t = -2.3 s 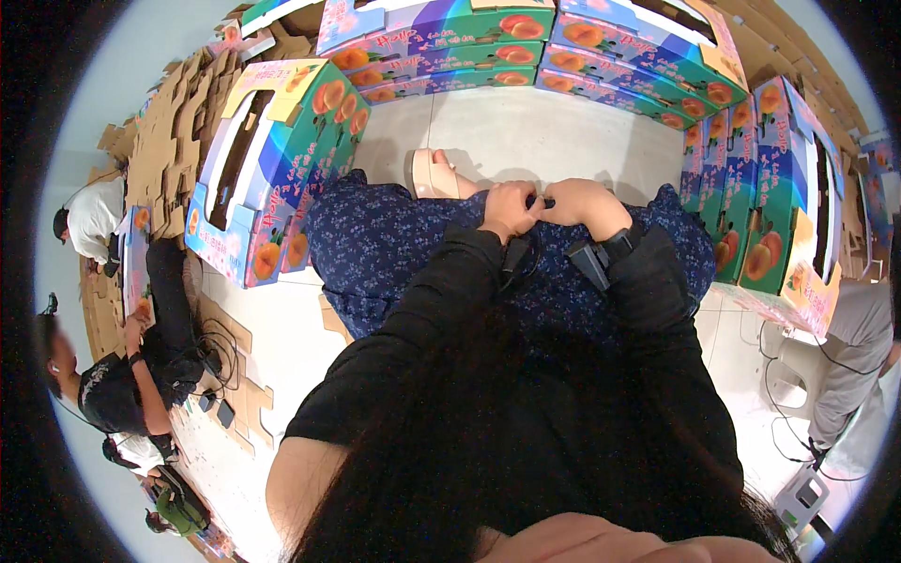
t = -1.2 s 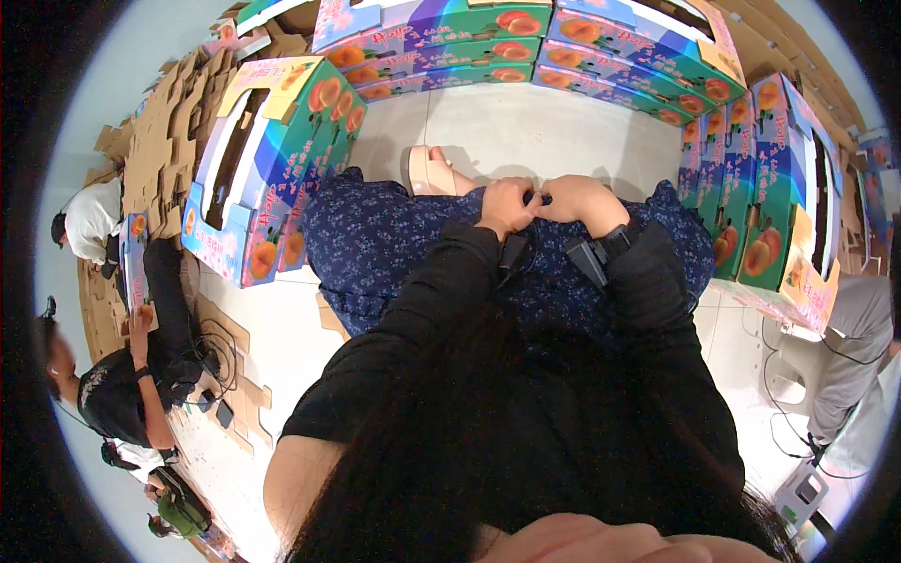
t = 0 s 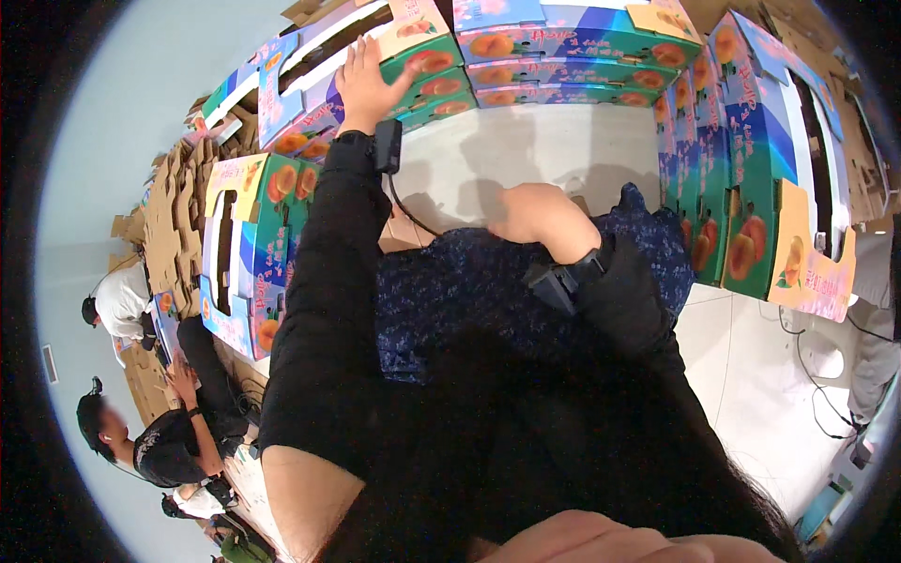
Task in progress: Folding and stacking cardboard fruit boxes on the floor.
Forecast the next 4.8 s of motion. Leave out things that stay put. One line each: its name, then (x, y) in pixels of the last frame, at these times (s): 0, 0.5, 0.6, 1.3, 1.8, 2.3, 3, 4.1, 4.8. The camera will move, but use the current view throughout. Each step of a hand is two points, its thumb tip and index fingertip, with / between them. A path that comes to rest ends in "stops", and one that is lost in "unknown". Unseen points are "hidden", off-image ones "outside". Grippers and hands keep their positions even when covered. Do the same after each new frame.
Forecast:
colorful peach-print cardboard box: (167, 327) (167, 327) (167, 327) (167, 327) (167, 327) (167, 327) (197, 265) (300, 208) (389, 235)
left hand: (414, 63)/(365, 36) (416, 74)/(374, 36) (412, 75)/(373, 35) (413, 73)/(378, 34) (430, 118)/(379, 63) (436, 217)/(429, 179) (209, 240)/(170, 238) (251, 254)/(262, 239) (318, 219)/(350, 223)
right hand: (495, 229)/(508, 212) (496, 237)/(514, 219) (497, 235)/(516, 220) (497, 237)/(514, 225) (501, 234)/(514, 217) (512, 233)/(525, 213) (511, 235)/(526, 216) (491, 143)/(469, 81) (482, 226)/(416, 241)

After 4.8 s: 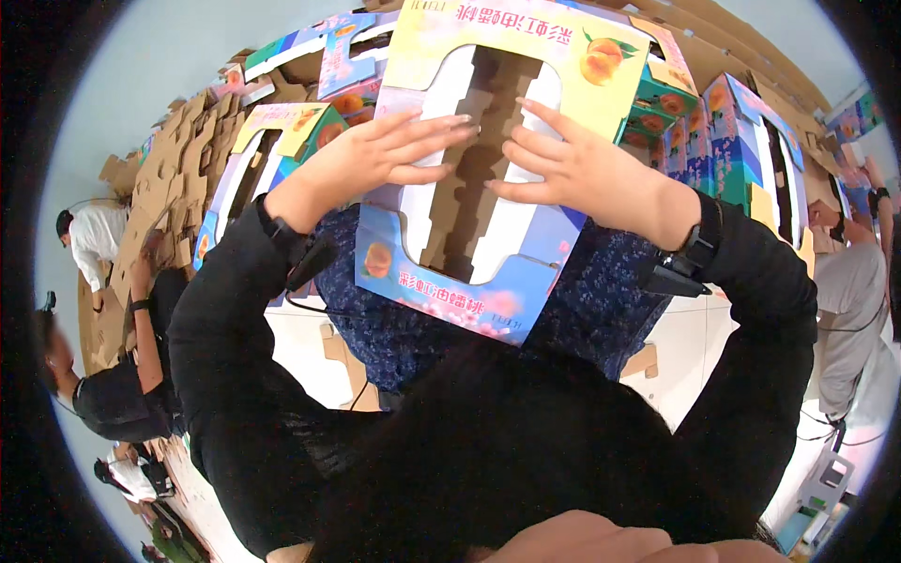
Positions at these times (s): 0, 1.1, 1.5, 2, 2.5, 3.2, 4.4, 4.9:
colorful peach-print cardboard box: (490, 162) (694, 24) (594, 21) (591, 27) (614, 49) stops
left hand: (396, 153)/(429, 161) (314, 200)/(310, 163) (287, 225)/(244, 200) (297, 228)/(254, 198) (297, 219)/(250, 193) (399, 174)/(392, 159) (419, 214)/(406, 214) (418, 213)/(406, 213)
right hand: (553, 179)/(502, 178) (748, 72)/(732, 9) (656, 77)/(623, 8) (652, 80)/(627, 17) (567, 201)/(558, 133) (550, 226)/(559, 199) (544, 236)/(549, 213) (545, 236)/(546, 212)

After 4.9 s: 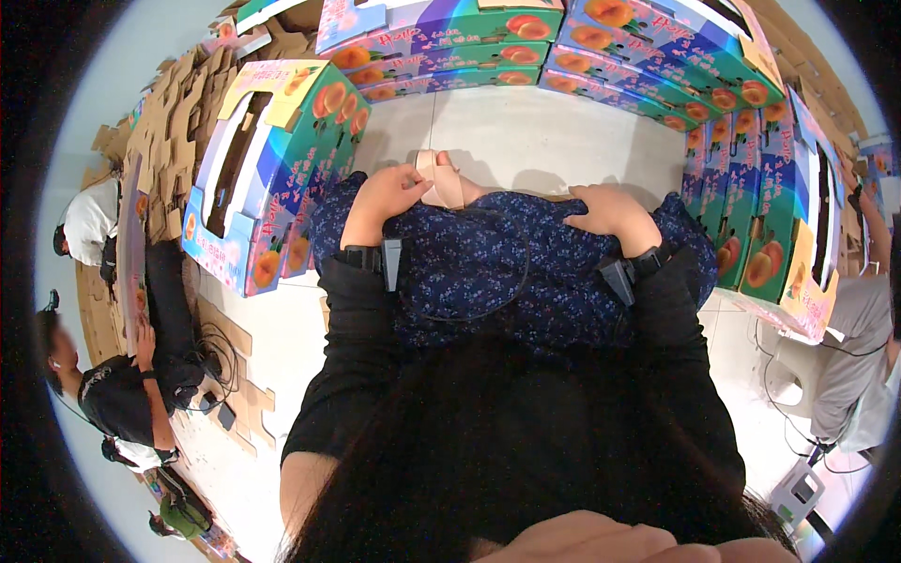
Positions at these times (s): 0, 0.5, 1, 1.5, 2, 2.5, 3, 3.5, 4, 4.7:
colorful peach-print cardboard box: (673, 35) (673, 35) (673, 35) (673, 35) (688, 50) stops
right hand: (570, 221)/(572, 192) (570, 220)/(577, 197) (609, 150)/(626, 119) (643, 88)/(679, 56) (650, 89)/(684, 60) (650, 87)/(683, 57) (646, 83)/(676, 53) (630, 99)/(642, 64) (624, 149)/(627, 132) (608, 173)/(620, 158)

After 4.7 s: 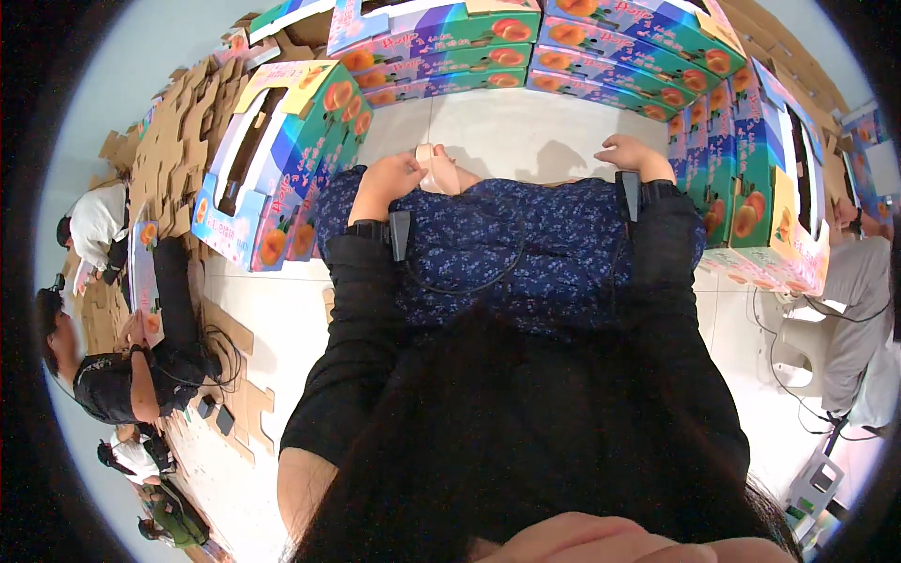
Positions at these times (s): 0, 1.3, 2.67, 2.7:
right hand: (595, 159)/(605, 148) (588, 162)/(596, 145) (665, 50)/(683, 22) (673, 39)/(692, 9)

